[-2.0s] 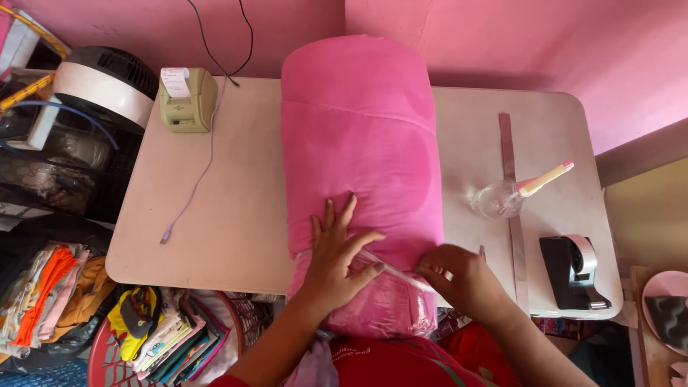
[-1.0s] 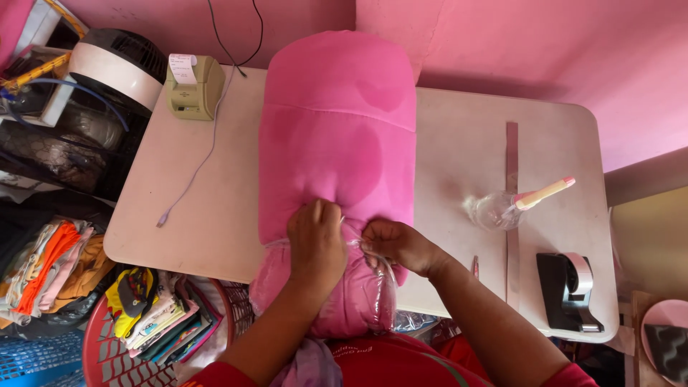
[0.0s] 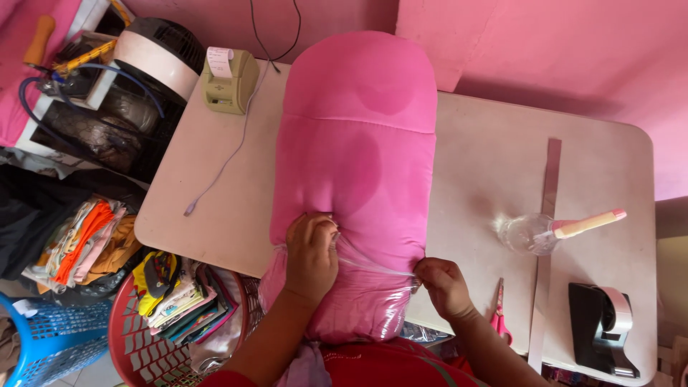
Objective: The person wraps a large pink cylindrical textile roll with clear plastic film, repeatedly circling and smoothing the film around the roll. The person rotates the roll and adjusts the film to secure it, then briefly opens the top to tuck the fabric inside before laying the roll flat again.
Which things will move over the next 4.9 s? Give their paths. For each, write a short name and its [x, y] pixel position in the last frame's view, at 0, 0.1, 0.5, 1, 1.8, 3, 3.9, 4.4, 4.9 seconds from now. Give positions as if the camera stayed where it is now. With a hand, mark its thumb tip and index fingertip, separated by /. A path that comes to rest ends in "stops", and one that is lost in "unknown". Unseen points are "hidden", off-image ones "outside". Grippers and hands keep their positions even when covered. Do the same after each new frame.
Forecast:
pink rolled quilt: [353, 185] [345, 185] [328, 182] [312, 181] [316, 180] [321, 176] [311, 159] [380, 141] [400, 161]
clear plastic bag: [344, 296] [338, 296] [317, 285] [294, 298] [307, 296] [309, 276] [298, 253] [297, 269] [349, 158]
left hand: [333, 234]/[333, 229] [319, 231]/[318, 226] [277, 203]/[277, 200] [310, 244]/[308, 241] [321, 256]/[317, 253] [312, 215]/[308, 209] [215, 115]/[220, 107] [252, 82]/[259, 64] [343, 73]/[366, 41]
right hand: [430, 270]/[417, 275] [417, 273]/[409, 276] [357, 256]/[375, 257] [329, 260]/[338, 257] [359, 272]/[357, 266] [375, 242]/[382, 244] [395, 111]/[368, 127] [403, 152]/[377, 161] [449, 273]/[422, 262]

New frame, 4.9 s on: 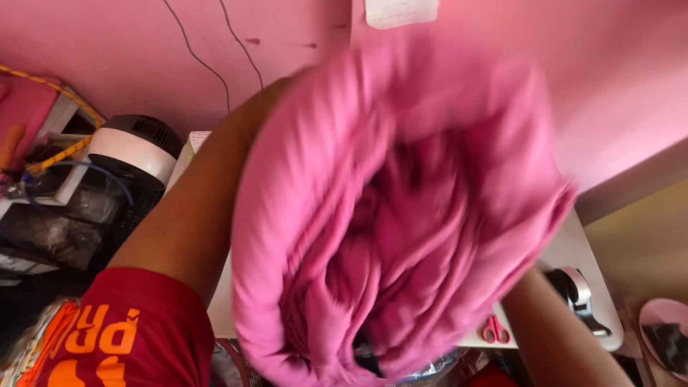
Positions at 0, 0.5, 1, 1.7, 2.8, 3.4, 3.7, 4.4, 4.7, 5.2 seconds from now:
pink rolled quilt: [392, 215] [377, 242] [391, 241] [409, 242] [395, 255] [396, 214] [399, 211] [404, 215] [408, 216] [401, 222]
clear plastic bag: [350, 224] [374, 125] [383, 133] [393, 138] [385, 144] [391, 131] [392, 131] [401, 135] [405, 141] [403, 150]
left hand: [343, 156]/[355, 127] [430, 313]/[433, 288] [461, 311]/[459, 290] [351, 279]/[342, 253] [354, 352]/[328, 293] [359, 181]/[347, 155] [376, 184]/[349, 158] [379, 183]/[367, 181] [376, 182]/[364, 183] [350, 178]/[347, 166]
right hand: [452, 309]/[424, 303] [448, 348]/[422, 337] [436, 347]/[467, 318] [454, 327]/[476, 303] [439, 357]/[455, 324] [431, 187]/[436, 182] [392, 175]/[401, 157] [452, 166]/[455, 158] [461, 178]/[466, 172] [464, 188]/[470, 183]

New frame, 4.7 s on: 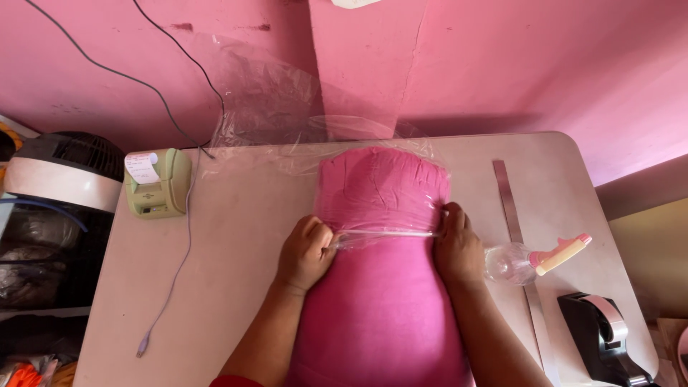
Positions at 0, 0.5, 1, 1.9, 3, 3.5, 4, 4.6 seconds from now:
pink rolled quilt: [382, 274] [376, 271] [377, 267] [377, 273] [379, 275] [373, 274] [365, 268] [369, 269]
clear plastic bag: [371, 177] [372, 179] [373, 178] [369, 188] [373, 185] [369, 190] [351, 190] [359, 186]
left hand: [339, 235]/[322, 242] [310, 221]/[306, 203] [308, 213]/[309, 205] [304, 242]/[300, 226] [345, 267]/[317, 248] [326, 259]/[307, 265] [303, 273]/[283, 282] [315, 256]/[315, 249]
right hand: [444, 216]/[449, 207] [449, 221]/[455, 213] [440, 216]/[443, 207] [440, 235]/[443, 225] [396, 251]/[416, 226] [400, 224]/[403, 213] [460, 320]/[459, 311] [338, 261]/[343, 232]

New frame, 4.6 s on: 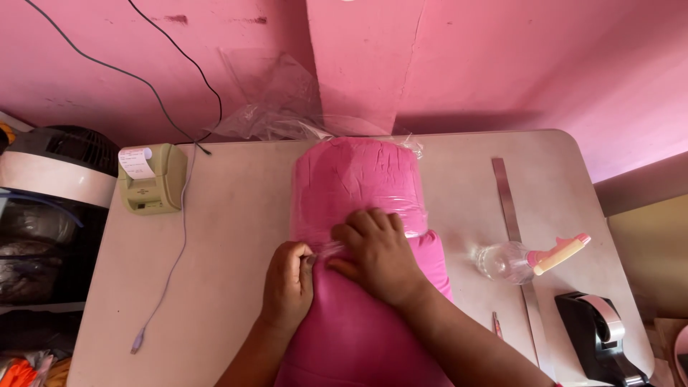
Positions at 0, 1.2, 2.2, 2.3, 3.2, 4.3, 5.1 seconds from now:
pink rolled quilt: [363, 269] [364, 262] [368, 257] [367, 255] [364, 258] [364, 265] [360, 264]
clear plastic bag: [353, 185] [357, 195] [364, 202] [362, 198] [360, 188] [360, 201] [357, 196]
left hand: [309, 256]/[308, 249] [272, 207]/[282, 224] [287, 203]/[302, 212] [284, 206]/[301, 214] [303, 238]/[297, 223] [336, 304]/[314, 307] [281, 276]/[281, 272]
right hand: [331, 261]/[336, 232] [439, 215]/[448, 191] [433, 230]/[430, 222] [435, 217]/[428, 213] [433, 237]/[423, 225] [405, 284]/[411, 285] [431, 260]/[434, 263]

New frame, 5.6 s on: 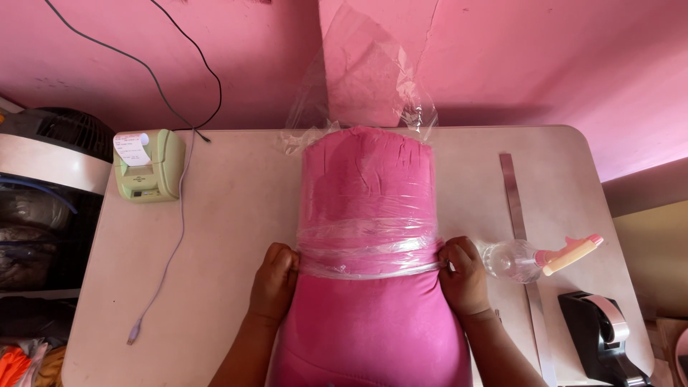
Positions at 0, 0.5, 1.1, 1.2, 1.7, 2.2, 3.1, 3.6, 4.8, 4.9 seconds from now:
left hand: [292, 264]/[291, 264] [288, 251]/[291, 252] [289, 254]/[288, 249] [291, 255]/[290, 246] [302, 236]/[300, 225] [312, 236]/[310, 221] [277, 278]/[278, 266] [267, 309]/[271, 297] [272, 300]/[279, 294] [271, 303]/[274, 294]
right hand: [446, 260]/[445, 258] [450, 244]/[446, 243] [453, 247]/[456, 248] [455, 246]/[458, 245] [452, 233]/[454, 226] [448, 225]/[448, 220] [456, 285]/[454, 278] [459, 302]/[455, 293] [431, 285]/[425, 277] [437, 283]/[429, 274]

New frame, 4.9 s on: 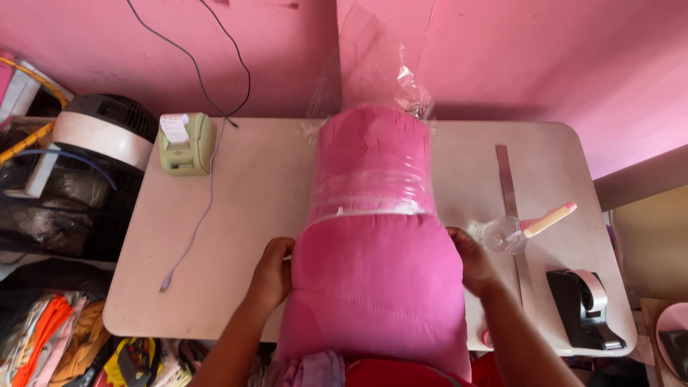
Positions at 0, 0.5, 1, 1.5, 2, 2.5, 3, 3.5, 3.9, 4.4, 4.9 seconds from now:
pink rolled quilt: [374, 229] [375, 238] [374, 243] [383, 239] [383, 237] [374, 231] [376, 223] [379, 222] [370, 223] [369, 222] [368, 228]
clear plastic bag: [372, 157] [374, 157] [375, 166] [383, 186] [383, 199] [373, 182] [375, 186] [379, 194] [369, 192] stops
left hand: [292, 251]/[295, 246] [331, 232]/[329, 222] [347, 249]/[336, 248] [369, 298]/[339, 291] [354, 320]/[332, 317] [278, 211]/[291, 225] [320, 160]/[320, 164] [323, 225]/[315, 209] [313, 214]/[308, 212] [320, 171]/[310, 174] [296, 226]/[295, 219]
right hand: [442, 244]/[436, 236] [376, 223]/[382, 210] [373, 230]/[376, 218] [446, 254]/[445, 243] [441, 291]/[435, 283] [447, 253]/[439, 245] [435, 148]/[418, 162] [440, 217]/[425, 218] [436, 186]/[422, 191] [422, 169]/[420, 163] [439, 230]/[426, 225]

